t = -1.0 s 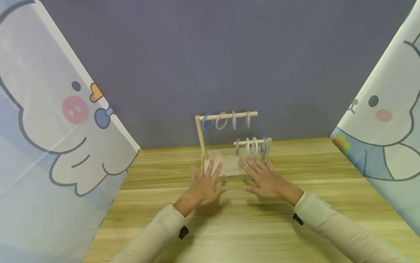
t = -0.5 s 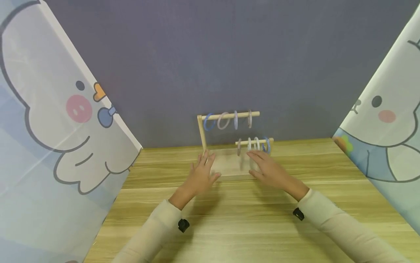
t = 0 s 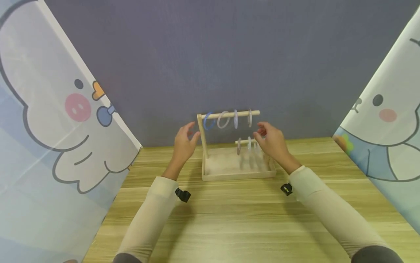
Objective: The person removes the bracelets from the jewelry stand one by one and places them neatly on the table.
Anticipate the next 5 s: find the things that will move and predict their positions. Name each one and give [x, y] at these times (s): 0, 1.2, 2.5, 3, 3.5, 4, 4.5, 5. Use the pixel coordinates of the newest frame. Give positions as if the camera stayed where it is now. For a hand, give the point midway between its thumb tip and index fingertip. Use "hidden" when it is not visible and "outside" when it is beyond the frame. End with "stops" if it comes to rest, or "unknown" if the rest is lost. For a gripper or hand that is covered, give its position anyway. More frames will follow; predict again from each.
gray-brown bracelet: [250, 118] [251, 117] [256, 116] [263, 114] [265, 114] [260, 121] [252, 132] [239, 153]
left hand: [196, 128] [199, 113] stops
right hand: [257, 129] [252, 118] [256, 117] [263, 117] [265, 118] [260, 126] [253, 139] [240, 162]

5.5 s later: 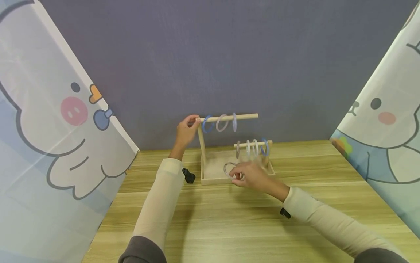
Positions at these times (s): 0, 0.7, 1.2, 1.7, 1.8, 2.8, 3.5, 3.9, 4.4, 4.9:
gray-brown bracelet: [231, 170] [224, 189] [225, 196] [226, 199] stops
right hand: [232, 183] [227, 202] [226, 208] [226, 211] [227, 212] [228, 217] [225, 204] [224, 184] [229, 154] [237, 134]

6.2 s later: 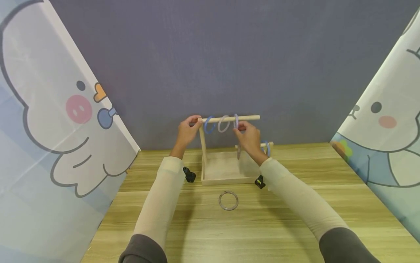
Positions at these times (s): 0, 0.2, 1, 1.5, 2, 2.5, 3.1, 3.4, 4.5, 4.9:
lavender bracelet: [237, 123] [237, 123] [238, 122] [240, 120] [243, 119] [250, 119] [257, 118] [260, 118] [265, 123] [265, 128]
right hand: [235, 127] [235, 128] [236, 126] [238, 125] [242, 124] [249, 123] [256, 122] [261, 122] [265, 129] [264, 135]

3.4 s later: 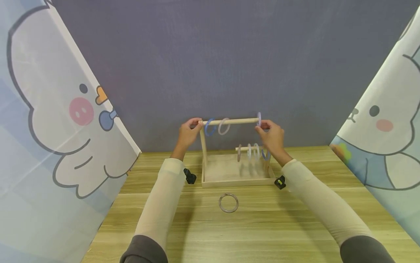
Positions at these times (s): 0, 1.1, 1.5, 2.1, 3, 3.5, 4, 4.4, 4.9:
lavender bracelet: [259, 121] [264, 125] [264, 130] [260, 144] [251, 167] [248, 181] [247, 193] [248, 197] [249, 199]
right hand: [259, 125] [263, 132] [262, 137] [259, 153] [249, 182] [248, 195] [248, 206] [248, 210] [251, 215]

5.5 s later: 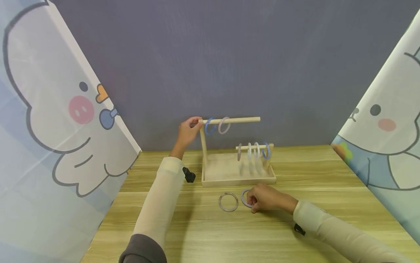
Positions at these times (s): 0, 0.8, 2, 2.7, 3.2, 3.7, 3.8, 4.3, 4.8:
right hand: [253, 214] [251, 204] [237, 157] [231, 138] [226, 130] [221, 130] stops

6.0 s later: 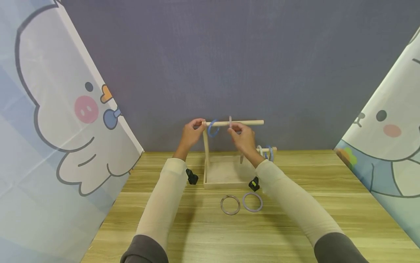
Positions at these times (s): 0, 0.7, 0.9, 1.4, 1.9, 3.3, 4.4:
pale pink bracelet: [230, 124] [238, 123] [241, 123] [250, 121] [256, 121] [270, 125] [278, 141]
right hand: [229, 127] [237, 126] [240, 125] [251, 124] [256, 123] [270, 128] [282, 149]

